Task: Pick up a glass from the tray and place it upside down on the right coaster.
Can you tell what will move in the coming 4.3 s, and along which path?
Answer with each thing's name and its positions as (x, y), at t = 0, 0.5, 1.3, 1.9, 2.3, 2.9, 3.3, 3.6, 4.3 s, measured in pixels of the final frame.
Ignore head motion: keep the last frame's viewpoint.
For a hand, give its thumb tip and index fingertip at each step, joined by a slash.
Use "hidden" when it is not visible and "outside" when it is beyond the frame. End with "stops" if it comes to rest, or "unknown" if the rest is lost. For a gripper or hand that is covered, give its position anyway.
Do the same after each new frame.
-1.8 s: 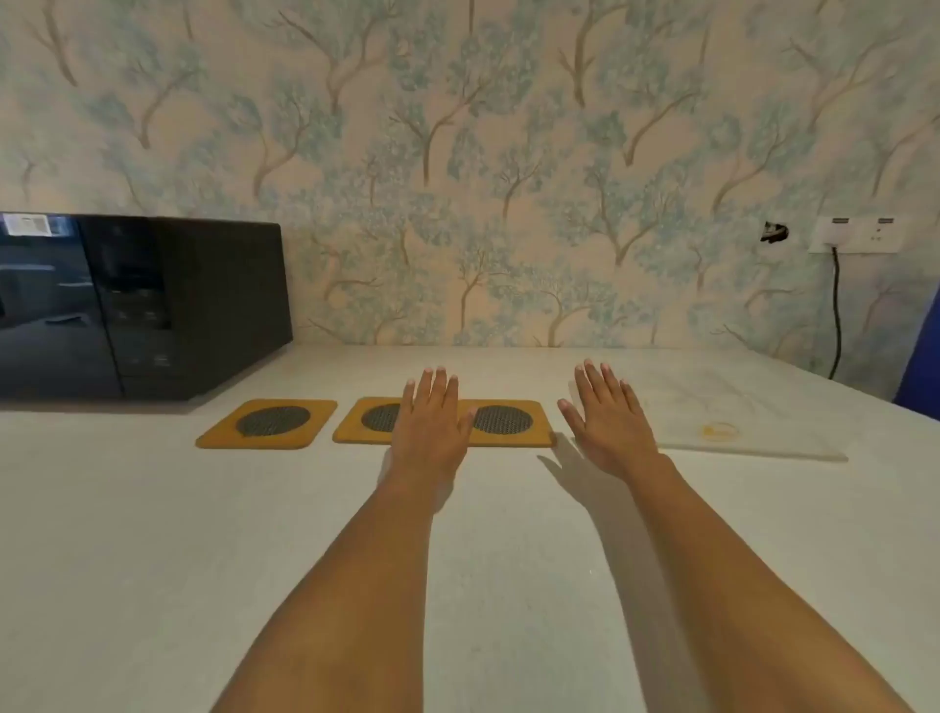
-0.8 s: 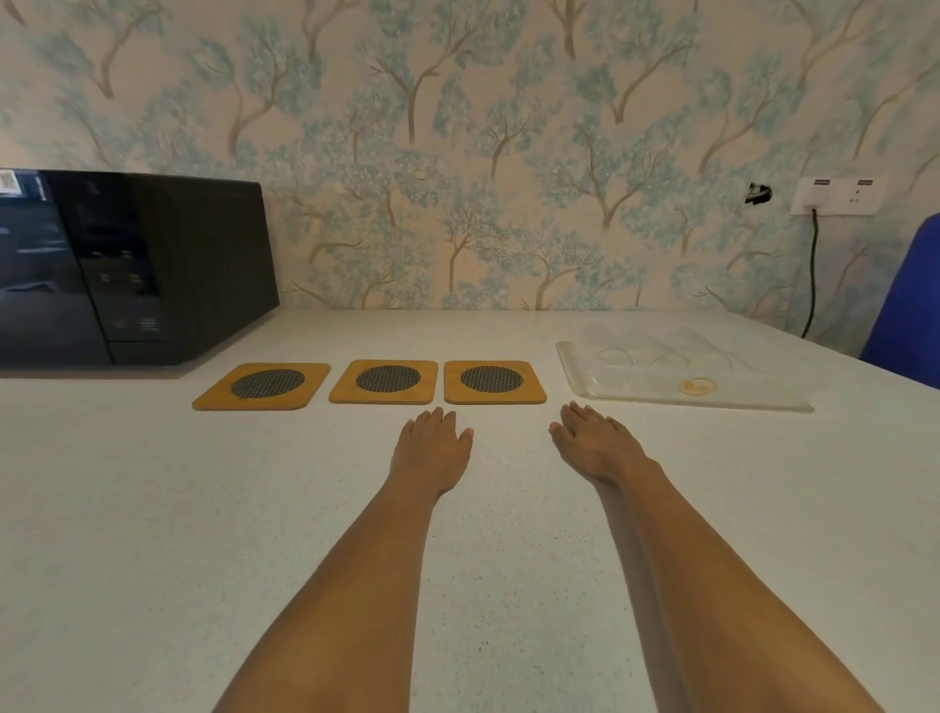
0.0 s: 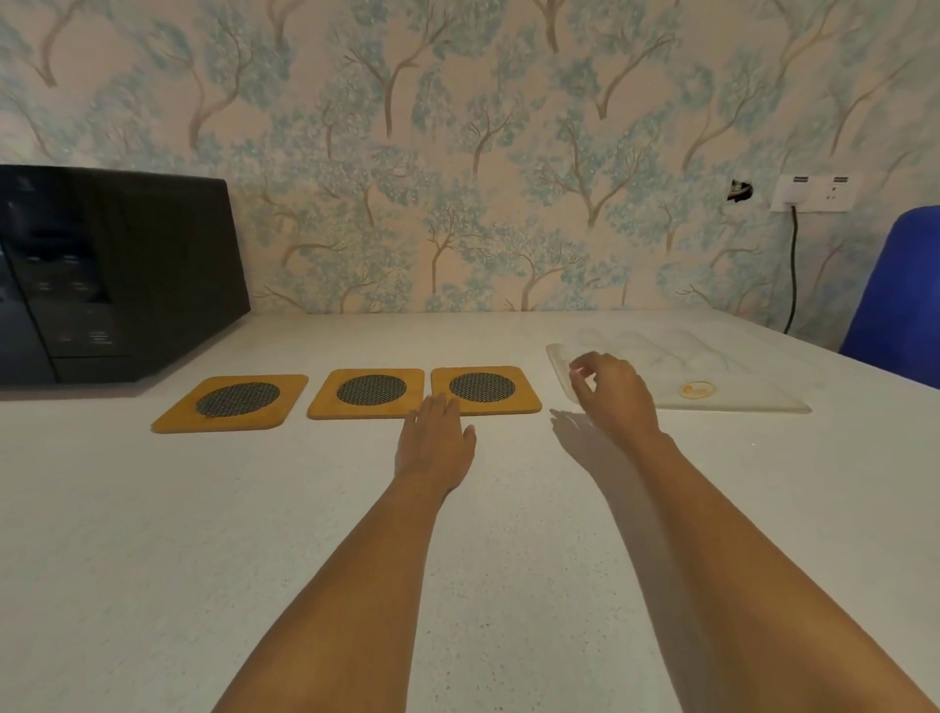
clear drinking glass: (649, 351) (649, 351) (634, 348) (625, 303) (590, 322) (537, 327) (495, 318) (491, 326) (493, 340)
left hand: (470, 422)/(454, 391) (476, 400)/(458, 377) (478, 403)/(458, 386) (472, 406)/(455, 392) (464, 414)/(444, 396) (434, 407)/(415, 392) (438, 409)/(419, 392) stops
right hand: (578, 368)/(577, 362) (605, 340)/(628, 339) (589, 344)/(623, 336) (635, 263)/(641, 292) (619, 281)/(595, 317) (505, 306)/(540, 306) (481, 306)/(520, 287) (472, 295)/(527, 282) (472, 312)/(511, 297)

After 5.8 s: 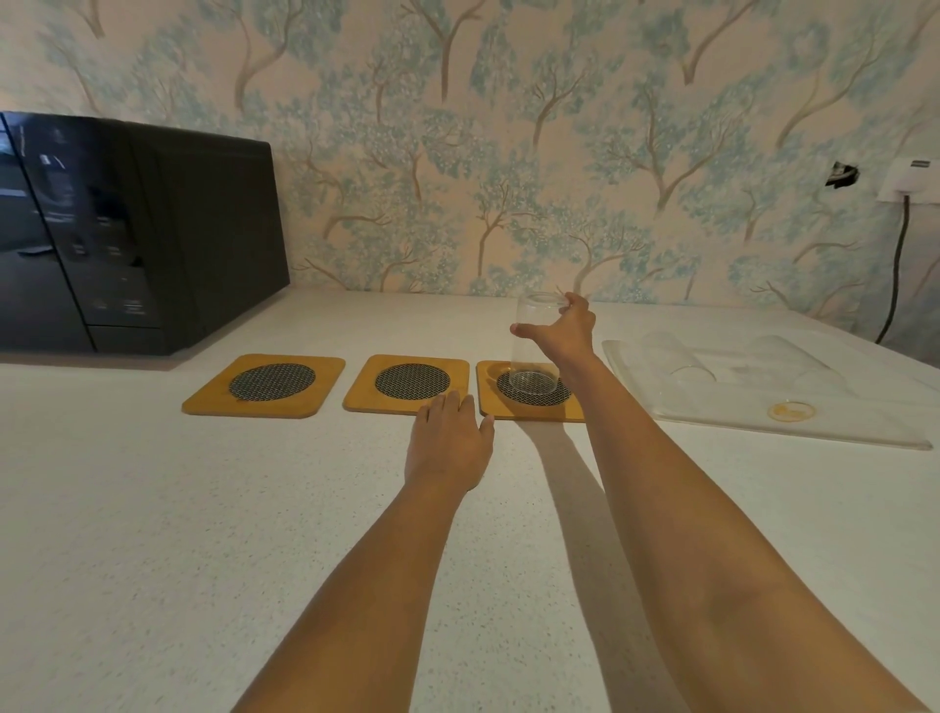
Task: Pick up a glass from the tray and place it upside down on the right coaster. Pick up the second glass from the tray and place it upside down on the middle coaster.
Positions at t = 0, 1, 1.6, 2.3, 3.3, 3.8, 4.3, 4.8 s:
clear drinking glass: (789, 362) (789, 362) (793, 365) (799, 370) (790, 341) (763, 344) (653, 352) (566, 346)
left hand: (491, 412)/(468, 388) (490, 411)/(474, 389) (711, 456)/(685, 415) (763, 461)/(711, 428) (762, 459)/(712, 429) (703, 467)/(669, 434) (542, 465)/(527, 433) (469, 458)/(461, 429)
right hand: (510, 323)/(566, 295) (596, 334)/(609, 322) (808, 346)/(816, 339) (800, 348)/(823, 363) (848, 310)/(881, 327) (883, 293)/(797, 327) (678, 313)/(674, 335) (568, 298)/(557, 342)

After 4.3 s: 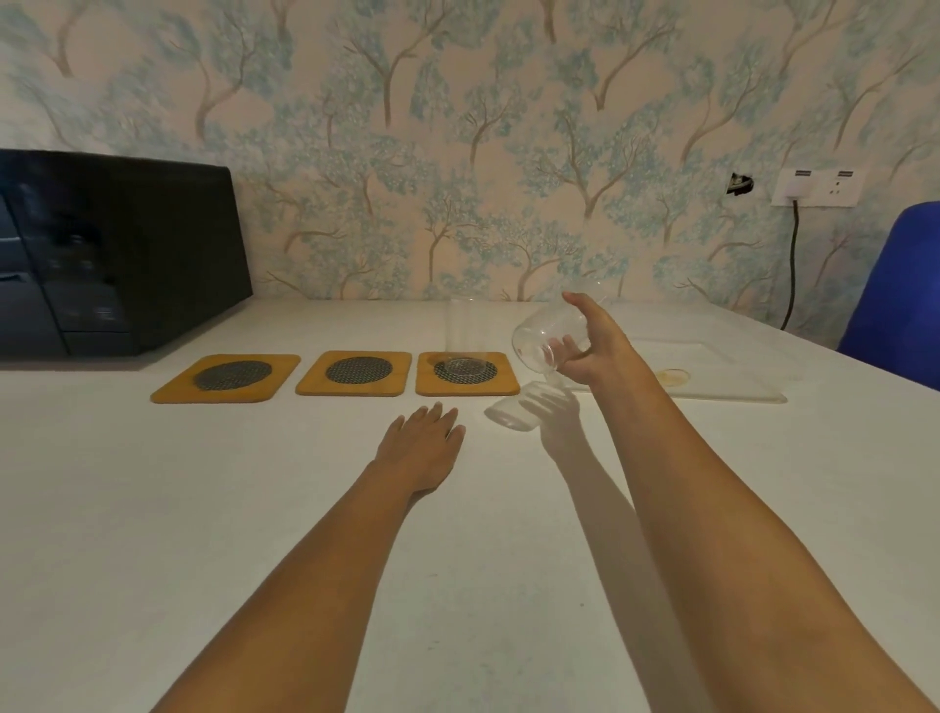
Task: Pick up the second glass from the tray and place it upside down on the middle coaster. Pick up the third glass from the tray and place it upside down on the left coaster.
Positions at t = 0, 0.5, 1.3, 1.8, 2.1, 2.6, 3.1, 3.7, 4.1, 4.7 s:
clear drinking glass: (555, 332) (472, 330) (396, 323) (358, 338) stops
left hand: (458, 425)/(451, 404) (397, 422)/(395, 403) (418, 351)/(374, 317) (384, 326)/(337, 306) (381, 320)/(334, 304) (382, 322)/(337, 309) (384, 328)/(330, 309) (384, 336)/(331, 316) (358, 320)/(320, 301) (496, 383)/(483, 357)
right hand: (556, 295)/(565, 316) (465, 286)/(469, 326) (363, 305)/(413, 280) (510, 382)/(521, 379) (507, 387)/(515, 394) (504, 388)/(515, 395) (504, 386)/(515, 391) (505, 388)/(514, 392) (507, 380)/(523, 370) (564, 355)/(569, 345)

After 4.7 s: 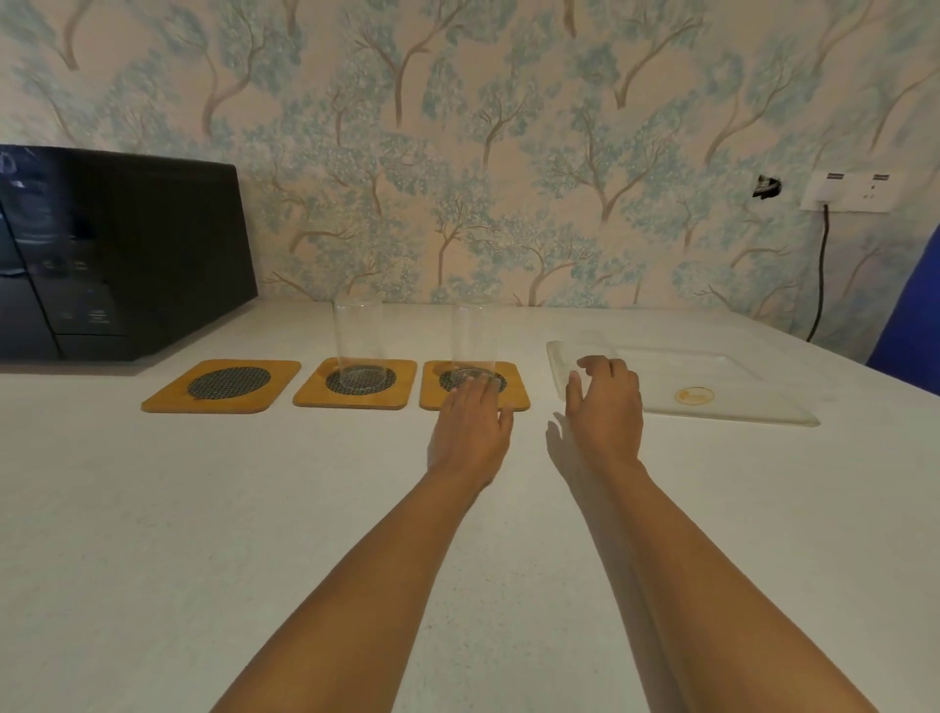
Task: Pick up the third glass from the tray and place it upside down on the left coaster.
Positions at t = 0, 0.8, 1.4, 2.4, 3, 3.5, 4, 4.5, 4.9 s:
clear drinking glass: (595, 353) (595, 353) (597, 350) (591, 313) (456, 328) (347, 339) (281, 339) (241, 334) (222, 340)
left hand: (506, 400)/(493, 371) (553, 409)/(533, 390) (554, 409)/(534, 391) (492, 433)/(478, 409) (347, 450)/(339, 425) (244, 443)/(234, 425) (206, 432)/(195, 419) (209, 432)/(199, 415) (216, 429)/(202, 410)
right hand: (580, 371)/(586, 360) (586, 344)/(608, 352) (578, 352)/(610, 348) (563, 298)/(583, 303) (440, 309)/(464, 301) (311, 307)/(380, 291) (247, 315)/(316, 297) (208, 317)/(266, 292) (191, 322)/(245, 302)

